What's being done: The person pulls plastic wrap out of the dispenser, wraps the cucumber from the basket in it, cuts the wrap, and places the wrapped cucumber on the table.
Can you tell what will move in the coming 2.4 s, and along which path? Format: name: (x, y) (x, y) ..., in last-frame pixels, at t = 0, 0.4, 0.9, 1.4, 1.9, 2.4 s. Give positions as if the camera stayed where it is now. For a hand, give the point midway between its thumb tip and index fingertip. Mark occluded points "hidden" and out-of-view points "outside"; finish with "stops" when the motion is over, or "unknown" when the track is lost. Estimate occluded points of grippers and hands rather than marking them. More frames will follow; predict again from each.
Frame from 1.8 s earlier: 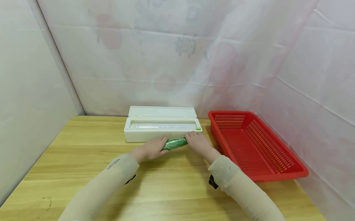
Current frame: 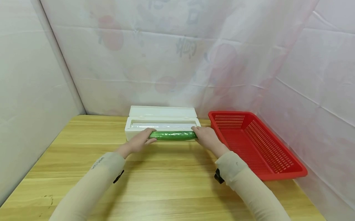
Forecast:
plastic-wrapped green cucumber: (172, 136) (173, 137) (171, 136) (172, 137) (172, 130) (142, 112)
left hand: (162, 136) (162, 137) (162, 138) (168, 138) (167, 134) (142, 122)
right hand: (199, 135) (202, 138) (197, 135) (199, 137) (196, 124) (198, 123)

